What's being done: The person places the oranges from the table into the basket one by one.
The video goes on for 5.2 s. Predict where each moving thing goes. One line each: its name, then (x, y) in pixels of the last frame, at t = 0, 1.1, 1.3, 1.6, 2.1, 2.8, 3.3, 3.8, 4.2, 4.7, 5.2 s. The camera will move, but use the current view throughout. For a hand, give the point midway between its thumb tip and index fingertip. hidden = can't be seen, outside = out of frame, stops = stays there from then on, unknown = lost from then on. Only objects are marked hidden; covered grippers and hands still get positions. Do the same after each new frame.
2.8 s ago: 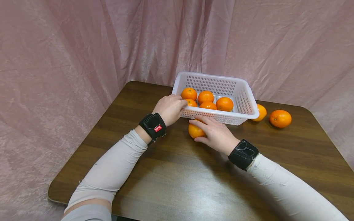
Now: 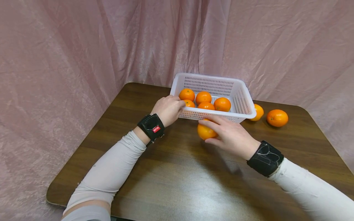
orange: (207, 130) (221, 115) (225, 110) (229, 106) (232, 102) (234, 100) (235, 101) (234, 102) (234, 103) (232, 105) (231, 106)
right hand: (200, 132) (214, 116) (218, 112) (222, 107) (225, 104) (227, 100) (228, 100) (228, 101) (227, 102) stops

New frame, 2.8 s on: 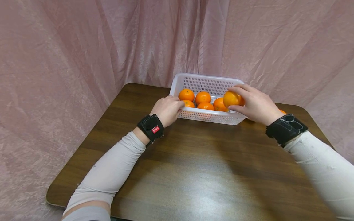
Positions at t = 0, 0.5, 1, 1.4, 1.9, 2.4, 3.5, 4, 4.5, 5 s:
orange: (233, 100) (234, 100) (234, 102) (234, 102) (232, 105) (231, 106) (225, 107) (223, 108) stops
right hand: (227, 99) (228, 100) (227, 101) (226, 102) (225, 104) (225, 104) (219, 107) (216, 108) stops

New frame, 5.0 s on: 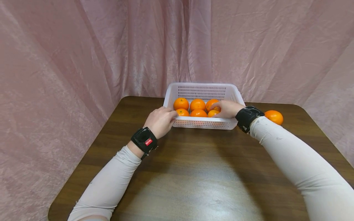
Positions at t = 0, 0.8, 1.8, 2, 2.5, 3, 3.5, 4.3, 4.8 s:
right hand: (209, 114) (211, 111) (222, 107) (226, 104) (235, 104) (244, 106) (253, 107) (261, 111) (264, 114)

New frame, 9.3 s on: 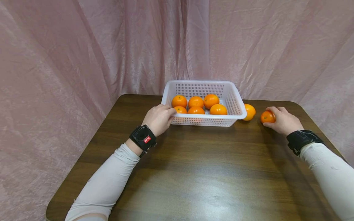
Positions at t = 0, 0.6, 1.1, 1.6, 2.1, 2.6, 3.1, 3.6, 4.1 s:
orange: (269, 117) (268, 115) (266, 111) (263, 107) (255, 103) (246, 97) (236, 95) (230, 97) (227, 99)
right hand: (263, 116) (262, 114) (260, 110) (256, 107) (249, 103) (240, 97) (230, 94) (224, 97) (222, 99)

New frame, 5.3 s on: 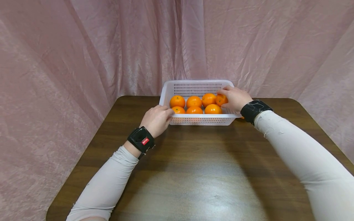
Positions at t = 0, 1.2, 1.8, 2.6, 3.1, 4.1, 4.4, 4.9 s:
right hand: (217, 101) (233, 95) (243, 100) (241, 108) (239, 108) (236, 109) stops

